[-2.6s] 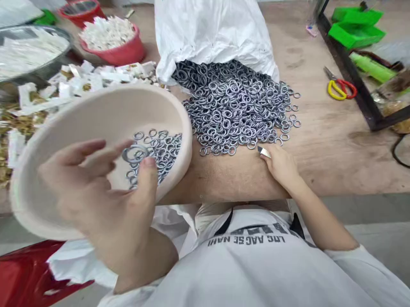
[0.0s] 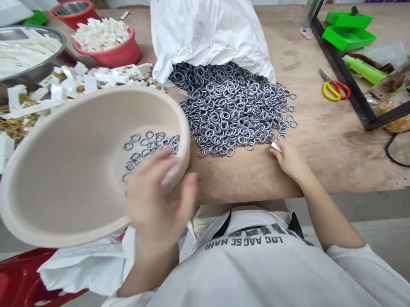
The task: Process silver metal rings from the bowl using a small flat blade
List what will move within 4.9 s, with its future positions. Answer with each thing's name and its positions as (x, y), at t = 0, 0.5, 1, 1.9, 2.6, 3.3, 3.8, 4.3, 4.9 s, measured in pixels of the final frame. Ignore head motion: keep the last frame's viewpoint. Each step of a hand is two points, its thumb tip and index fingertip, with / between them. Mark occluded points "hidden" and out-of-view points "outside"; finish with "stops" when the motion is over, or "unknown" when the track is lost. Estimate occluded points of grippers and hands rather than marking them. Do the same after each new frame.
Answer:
small flat blade with pale handle: (275, 147) (261, 164) (253, 181) (252, 148) (265, 170) (254, 179) (251, 159) (253, 149) (263, 164)
silver metal ring: hidden hidden hidden hidden (251, 178) (247, 172) (236, 185) hidden hidden
left hand: (208, 183)/(210, 167) (254, 187)/(255, 184) (251, 186)/(247, 188) (156, 172)/(114, 141) (248, 182)/(251, 182) (246, 182)/(246, 182) (231, 195)/(236, 193) (223, 178)/(225, 166) (253, 184)/(252, 185)
right hand: (270, 150)/(272, 151) (252, 171)/(254, 173) (254, 184)/(259, 189) (251, 152)/(252, 148) (250, 181)/(256, 176) (249, 184)/(254, 185) (251, 163)/(254, 168) (248, 152)/(249, 151) (252, 170)/(255, 167)

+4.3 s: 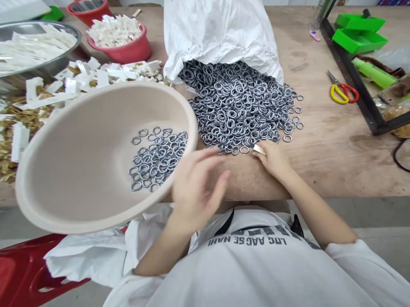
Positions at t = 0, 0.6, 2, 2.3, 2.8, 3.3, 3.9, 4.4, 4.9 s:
small flat blade with pale handle: (259, 149) (270, 163) (251, 155) (252, 156) (261, 158) (263, 165) (256, 178) (254, 181) (256, 152)
silver metal ring: hidden hidden hidden hidden (252, 168) (254, 172) (253, 171) (252, 175) (150, 155)
left hand: (230, 175)/(233, 164) (259, 182)/(258, 184) unknown
right hand: (254, 152)/(255, 151) (260, 168)/(261, 166) (248, 160)/(247, 151) (254, 156)/(249, 153) (253, 161)/(254, 165) (252, 173)/(252, 168) (256, 179)/(260, 188) (254, 182)/(259, 191) (255, 155)/(257, 152)

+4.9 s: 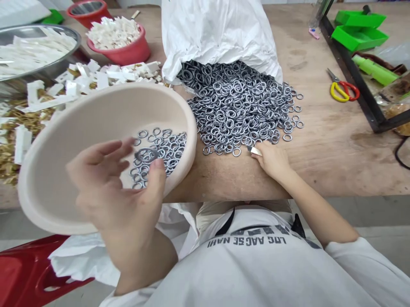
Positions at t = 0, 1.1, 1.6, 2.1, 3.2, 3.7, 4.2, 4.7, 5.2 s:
small flat blade with pale handle: (255, 151) (255, 180) (258, 165) (240, 154) (262, 167) (256, 178) (266, 144) (264, 169) (273, 162)
silver metal ring: hidden (252, 174) (254, 186) hidden hidden hidden hidden hidden hidden
silver metal ring: hidden hidden hidden hidden (254, 177) (252, 172) (173, 162) hidden hidden
left hand: (166, 168)/(123, 143) (252, 183)/(250, 185) (254, 196)/(257, 196) (186, 174)/(174, 156) (257, 184)/(257, 185) (252, 179)/(251, 181) (180, 170)/(177, 166) (253, 181)/(254, 177) (256, 185)/(258, 188)
right hand: (254, 155)/(256, 151) (255, 183)/(262, 191) (259, 169)/(263, 179) (241, 157)/(240, 153) (253, 171)/(255, 174) (255, 183)/(263, 190) (257, 151)/(261, 150) (254, 175)/(261, 175) (265, 168)/(262, 171)

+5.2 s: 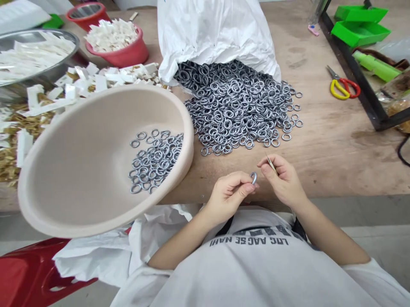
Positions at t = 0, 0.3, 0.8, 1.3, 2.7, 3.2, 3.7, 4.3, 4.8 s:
small flat blade with pale handle: (270, 163) (254, 181) (255, 163) (255, 146) (250, 174) (255, 148) (267, 159) (253, 177) (257, 160)
silver metal ring: (253, 178) (250, 176) (256, 206) hidden hidden hidden hidden hidden hidden
silver metal ring: hidden hidden hidden hidden hidden hidden (253, 170) (248, 172) (255, 197)
left hand: (253, 187)/(256, 190) (248, 186)/(249, 190) (248, 210)/(250, 211) unknown
right hand: (262, 169)/(260, 172) (252, 185)/(262, 193) (256, 167)/(262, 177) (250, 150)/(254, 150) (248, 175)/(260, 183) (252, 150)/(253, 151) (254, 167)/(254, 165) (253, 178)/(258, 185) (258, 163)/(267, 174)

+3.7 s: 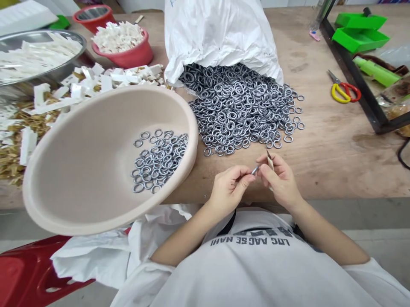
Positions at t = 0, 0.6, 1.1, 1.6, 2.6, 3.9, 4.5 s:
small flat blade with pale handle: (270, 159) (256, 178) (259, 161) (271, 149) (265, 164) (279, 149) (272, 169)
silver metal ring: (256, 171) (251, 173) (258, 196) hidden hidden hidden hidden
silver metal ring: hidden hidden hidden hidden (252, 174) (149, 160) hidden
left hand: (253, 177)/(252, 178) (252, 181)/(251, 183) (254, 206)/(257, 206) (209, 179)/(209, 165) (252, 183)/(257, 183) (166, 170)/(137, 151) (258, 184)/(260, 186)
right hand: (257, 167)/(257, 165) (256, 178)/(260, 185) (261, 164)/(269, 175) (263, 150)/(264, 154) (257, 168)/(261, 174) (276, 150)/(276, 147) (259, 176)/(262, 176)

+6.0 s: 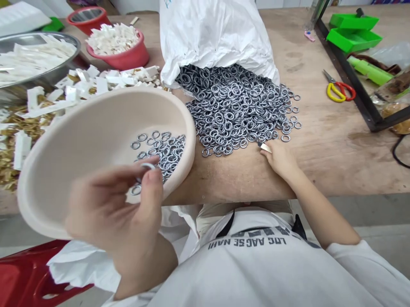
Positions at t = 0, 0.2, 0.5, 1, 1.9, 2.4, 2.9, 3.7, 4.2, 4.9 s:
small flat blade with pale handle: (265, 147) (265, 155) (263, 169) (259, 176) (255, 182) (263, 155) (274, 151) (258, 179) (258, 182) (260, 155)
silver metal ring: hidden (255, 159) (251, 175) (251, 175) (252, 177) (245, 191) hidden hidden hidden hidden
silver metal ring: hidden hidden hidden hidden hidden hidden (266, 154) (255, 174) (255, 176) (244, 190)
right hand: (263, 151)/(264, 149) (254, 161)/(258, 163) (252, 176)/(258, 176) (257, 177)/(260, 182) (256, 184)/(264, 194) (267, 155)/(269, 164) (271, 154)/(271, 157) (259, 179)/(266, 189) (257, 184)/(269, 193) (261, 155)/(265, 165)

